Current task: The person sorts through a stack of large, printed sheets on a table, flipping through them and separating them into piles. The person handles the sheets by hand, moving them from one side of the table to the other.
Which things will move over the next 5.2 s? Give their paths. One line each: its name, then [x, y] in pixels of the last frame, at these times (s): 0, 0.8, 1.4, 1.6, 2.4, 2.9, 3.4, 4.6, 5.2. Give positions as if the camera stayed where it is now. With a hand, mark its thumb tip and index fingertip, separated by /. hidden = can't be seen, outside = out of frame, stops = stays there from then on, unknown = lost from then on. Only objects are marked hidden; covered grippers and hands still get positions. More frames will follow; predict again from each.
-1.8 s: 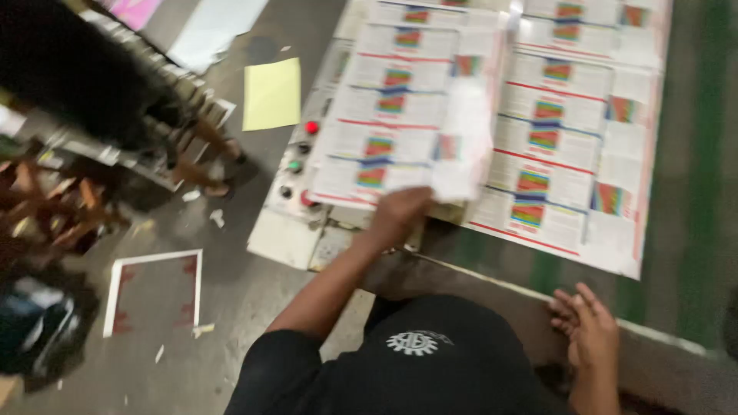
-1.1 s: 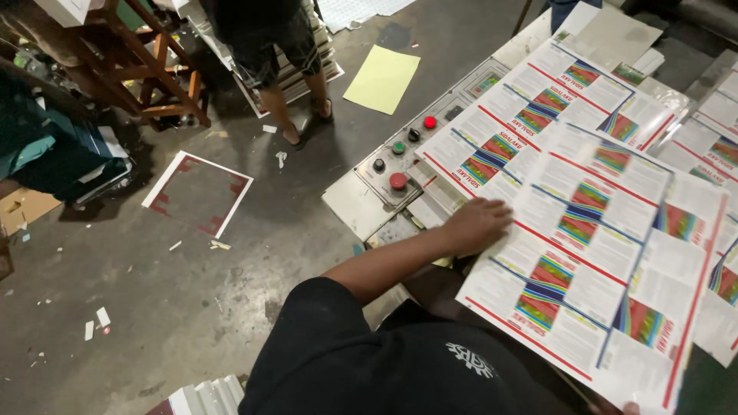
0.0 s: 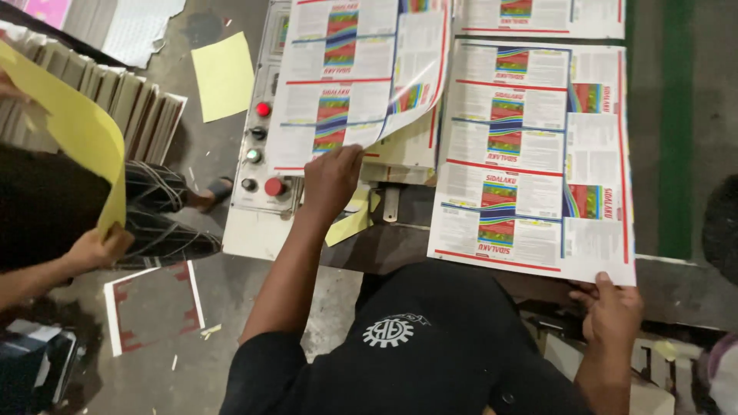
large printed label sheet: [533, 159] [489, 81] [489, 81] [489, 81] [489, 81] [489, 81] [489, 81] [489, 81] hidden
large printed label sheet: [360, 63] [346, 72] [371, 140] [403, 153] [495, 173] [429, 160] [253, 58] stops
large printed label sheet: hidden hidden [277, 63] [277, 63] [300, 62] [321, 81] [305, 86] [469, 148] [491, 178]
large printed label sheet: hidden hidden hidden hidden hidden hidden [383, 156] [383, 156] [316, 56]
left hand: [361, 153]/[358, 149] [368, 176]/[369, 163] [435, 193]/[435, 180] [392, 161]/[390, 141] [358, 154]/[360, 148] [359, 168]/[359, 170] [350, 153]/[351, 149] [373, 168]/[360, 137] [351, 149]/[348, 148]
right hand: [603, 273]/[603, 264] [578, 221]/[586, 207] [515, 196]/[511, 186] [547, 205]/[546, 189] [597, 237]/[594, 218] [567, 243]/[569, 230] [568, 223]/[570, 211] [579, 229]/[579, 211] [588, 250]/[589, 231]

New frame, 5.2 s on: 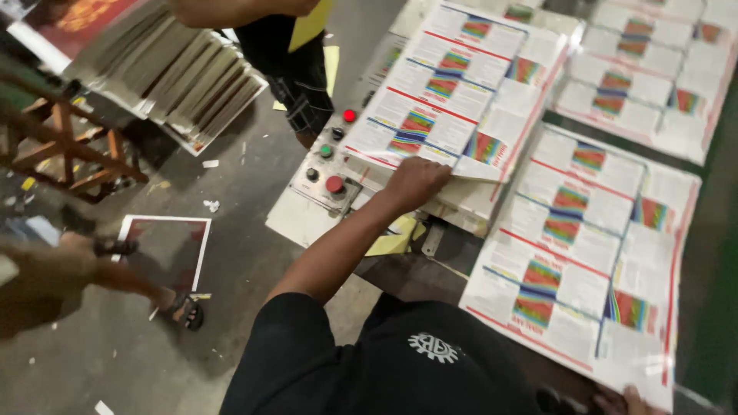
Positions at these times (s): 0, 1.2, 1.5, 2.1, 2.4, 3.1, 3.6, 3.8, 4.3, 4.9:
large printed label sheet: [582, 254] outside outside outside outside outside outside outside hidden hidden
large printed label sheet: [459, 95] [492, 135] [505, 180] [608, 247] [642, 255] outside stops
large printed label sheet: hidden [391, 109] [391, 109] [391, 109] [467, 112] [471, 111] [500, 168] [528, 182] [588, 257] [583, 279]
large printed label sheet: hidden hidden hidden hidden hidden [464, 83] [464, 83] [464, 83] [495, 113] [522, 119]
left hand: [442, 182]/[440, 179] [490, 252]/[495, 241] [495, 276]/[497, 265] [439, 208]/[444, 196] [443, 199]/[438, 200] [444, 189]/[449, 182] [500, 285]/[514, 269] [471, 231]/[482, 216] [435, 200]/[431, 194] [451, 167]/[447, 166]
right hand: [625, 373]/[631, 356] [542, 289]/[544, 275] [540, 289]/[539, 277] [625, 379]/[633, 366] [623, 398]/[633, 390] [605, 349]/[610, 342] [527, 282]/[520, 273] [564, 302]/[562, 292] [616, 390]/[621, 380] outside/[612, 405]

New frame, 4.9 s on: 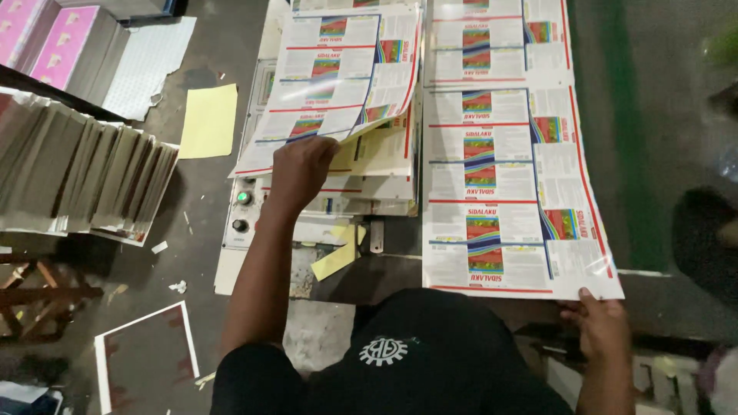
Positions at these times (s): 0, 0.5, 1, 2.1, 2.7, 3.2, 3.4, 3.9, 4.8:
large printed label sheet: [510, 187] [503, 129] [499, 49] [499, 49] [499, 49] hidden hidden hidden hidden
large printed label sheet: [334, 92] [344, 91] [384, 139] [511, 175] [511, 163] [507, 119] stops
large printed label sheet: [378, 156] [378, 156] [378, 156] [341, 86] [351, 94] [329, 87] [371, 111] [427, 159] [528, 177]
large printed label sheet: hidden hidden hidden hidden [378, 181] [378, 181] [378, 181] [378, 181] [342, 86]
left hand: [336, 150]/[333, 150] [342, 176]/[342, 170] [430, 242]/[436, 223] [338, 178]/[340, 175] [338, 182]/[341, 180] [312, 161]/[311, 154] [383, 206]/[387, 193] [413, 230]/[414, 217] [346, 169]/[343, 169]
right hand: [582, 291]/[583, 278] [566, 229]/[565, 224] [473, 243]/[468, 229] [581, 279]/[581, 270] [565, 270]/[565, 262] [550, 250]/[556, 237] [508, 245]/[505, 231] [494, 244]/[487, 238] [575, 285]/[572, 280]

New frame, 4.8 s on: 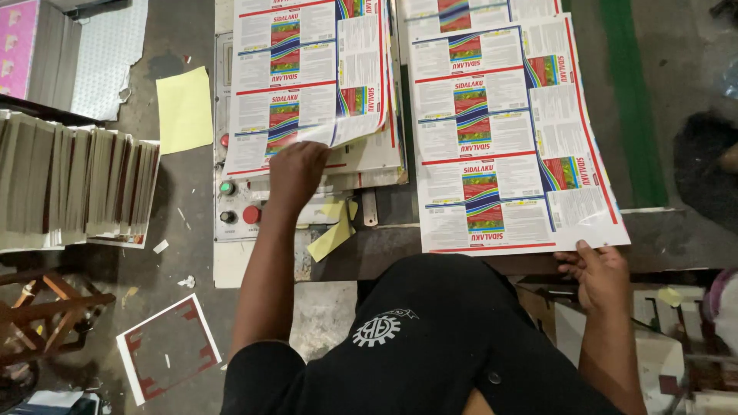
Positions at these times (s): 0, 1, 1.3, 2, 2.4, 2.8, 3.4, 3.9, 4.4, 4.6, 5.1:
large printed label sheet: [507, 138] [505, 68] [505, 68] [505, 68] [505, 68] [505, 68] hidden hidden hidden hidden hidden
large printed label sheet: [309, 63] [305, 75] [364, 110] [481, 125] [514, 135] [518, 135] [499, 96] [544, 29] stops
large printed label sheet: hidden [369, 148] [369, 148] [369, 148] [319, 81] [326, 89] [321, 88] [364, 119] [440, 119] [475, 130] [511, 134]
large printed label sheet: hidden hidden hidden hidden hidden [379, 153] [379, 153] [379, 153] [379, 153] [379, 153] [318, 68]
left hand: [327, 152]/[324, 152] [316, 156]/[316, 147] [421, 209]/[424, 192] [378, 205]/[367, 173] [343, 170]/[343, 159] [347, 163]/[345, 160] [348, 167]/[345, 164] [430, 212]/[429, 202] [366, 170]/[362, 153] [356, 178]/[342, 146] [327, 134]/[327, 135]
right hand: [581, 242]/[578, 238] [544, 211]/[548, 196] [466, 211]/[459, 197] [560, 217]/[555, 212] [583, 236]/[581, 229] [580, 241]/[577, 234] [557, 192]/[552, 185] [465, 214]/[458, 200] [526, 209]/[520, 202] [554, 222]/[548, 215] [578, 240]/[576, 232]

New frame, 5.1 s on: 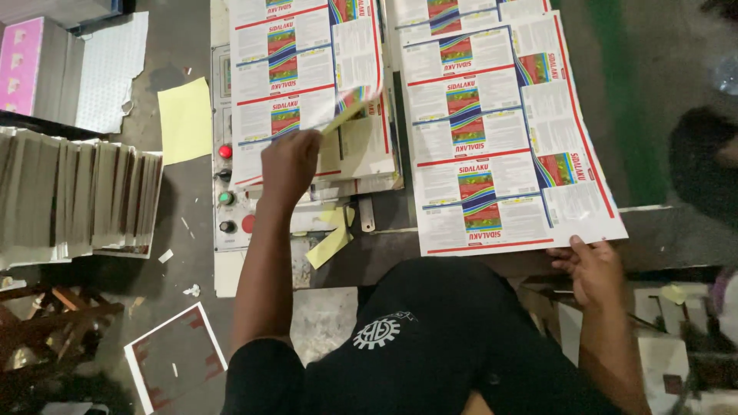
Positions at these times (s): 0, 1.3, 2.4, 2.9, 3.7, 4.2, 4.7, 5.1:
large printed label sheet: [502, 136] [468, 14] [468, 14] [468, 14] hidden hidden hidden hidden
large printed label sheet: [306, 78] [356, 126] [501, 133] [497, 134] [464, 62] [464, 62] [464, 62] hidden
large printed label sheet: [363, 144] [363, 144] [302, 80] [302, 80] [320, 98] [333, 135] [407, 135] [452, 142]
left hand: [319, 142]/[318, 143] [437, 227]/[433, 213] [337, 161]/[337, 155] [320, 136]/[313, 138] [380, 187]/[381, 175] [325, 200]/[318, 187] [227, 214]/[212, 220] [230, 218]/[218, 219]
right hand: [574, 239]/[572, 231] [473, 216]/[466, 205] [588, 230]/[585, 223] [578, 234]/[575, 227] [493, 210]/[490, 194] [486, 197]/[484, 190] [575, 208]/[578, 193] [587, 235]/[590, 224]

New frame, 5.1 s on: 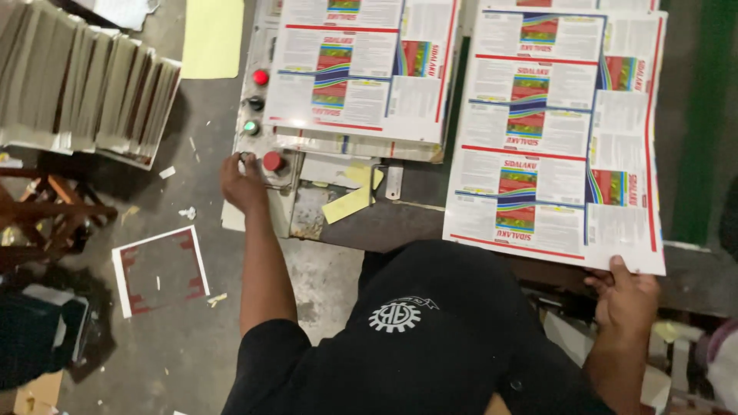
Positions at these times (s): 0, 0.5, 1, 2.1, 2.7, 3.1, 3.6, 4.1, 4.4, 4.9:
large printed label sheet: [556, 136] [590, 118] outside outside outside hidden hidden hidden hidden hidden
large printed label sheet: [363, 48] [363, 48] [369, 27] [492, 76] [602, 129] [630, 107] [709, 5] stops
large printed label sheet: hidden hidden hidden [327, 22] [368, 30] [373, 24] [372, 25] [436, 87] [511, 109] [566, 138]
large printed label sheet: hidden hidden hidden hidden hidden [386, 18] [386, 18] [386, 18] [386, 18] [461, 25]
left hand: [251, 157]/[238, 156] [330, 143]/[322, 130] [377, 137]/[373, 133] [479, 200]/[483, 181] [378, 137]/[383, 124] [378, 117]/[376, 114] [385, 134]/[384, 126] [469, 197]/[467, 183] [399, 152]/[396, 123] [373, 124]/[376, 121]
right hand: [617, 257]/[622, 247] [603, 238]/[604, 231] [598, 197]/[598, 188] [504, 186]/[493, 183] [608, 236]/[605, 228] [597, 213]/[596, 206] [567, 188]/[577, 175] [505, 192]/[497, 186] [579, 217]/[574, 210] [615, 259]/[613, 251]

